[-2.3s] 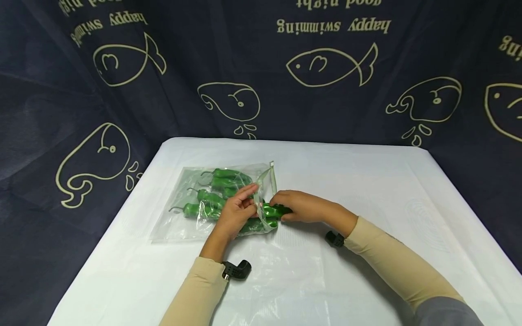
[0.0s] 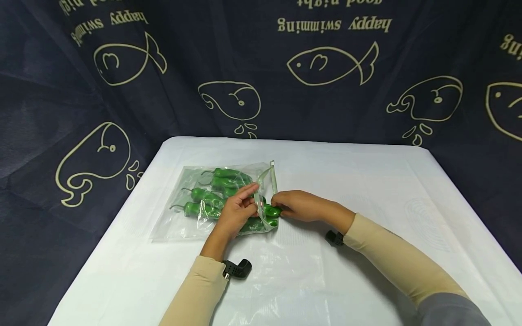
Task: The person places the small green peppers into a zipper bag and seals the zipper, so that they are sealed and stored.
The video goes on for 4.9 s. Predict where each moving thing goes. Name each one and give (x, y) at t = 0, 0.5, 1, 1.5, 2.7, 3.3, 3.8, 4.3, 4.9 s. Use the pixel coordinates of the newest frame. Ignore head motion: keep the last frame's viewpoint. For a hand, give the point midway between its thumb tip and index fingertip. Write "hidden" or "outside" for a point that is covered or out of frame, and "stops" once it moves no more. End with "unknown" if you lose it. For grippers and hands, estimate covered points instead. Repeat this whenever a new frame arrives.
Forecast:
small green pepper: (263, 211) (260, 210) (260, 209) (259, 209) hidden (244, 208) stops
left hand: (258, 196) (259, 196) (258, 197) (258, 197) (262, 198) (267, 204) (272, 209) (279, 220) (281, 226)
right hand: (278, 214) (273, 213) (272, 213) (270, 213) (273, 194) (276, 172) (275, 174) stops

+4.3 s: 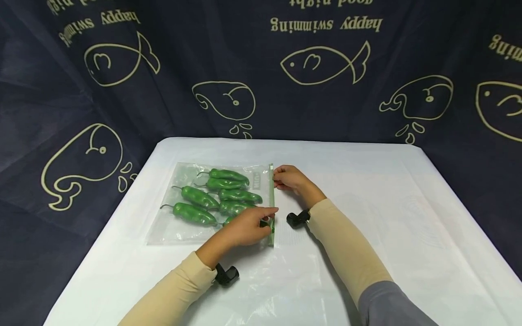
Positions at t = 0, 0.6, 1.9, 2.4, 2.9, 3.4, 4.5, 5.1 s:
left hand: (274, 220) (276, 226) (266, 169) (268, 159) (269, 163) stops
right hand: (272, 176) (272, 176) (272, 176) (271, 176) (272, 177) (272, 177) (272, 175) (271, 166)

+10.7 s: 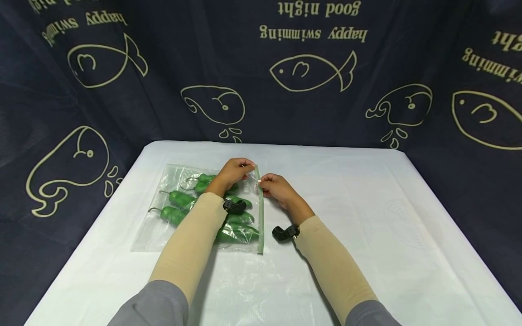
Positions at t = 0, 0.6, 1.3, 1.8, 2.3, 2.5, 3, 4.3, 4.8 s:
right hand: (259, 184) (259, 186) (259, 187) (259, 188) (259, 189) (259, 189) (259, 191) (259, 194) (259, 195)

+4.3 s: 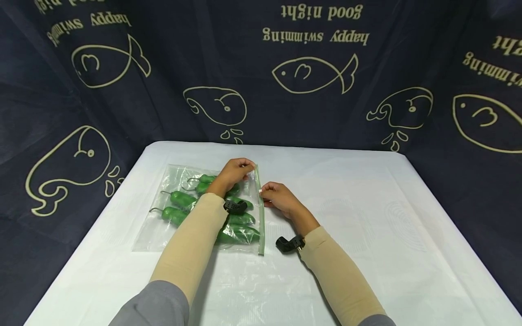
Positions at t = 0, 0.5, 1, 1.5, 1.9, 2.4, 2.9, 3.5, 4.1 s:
right hand: (260, 195) (260, 196) (260, 198) (260, 199) (260, 200) (259, 201) (260, 203) (260, 205) (261, 207)

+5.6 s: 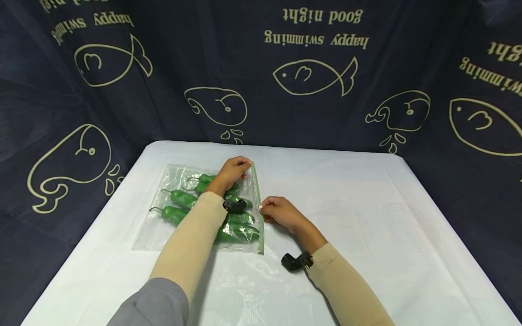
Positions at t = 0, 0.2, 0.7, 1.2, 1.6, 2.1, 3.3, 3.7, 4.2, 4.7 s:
right hand: (260, 212) (261, 213) (260, 215) (260, 217) (261, 219) (262, 221) (263, 227) (263, 229) (263, 233) (264, 237)

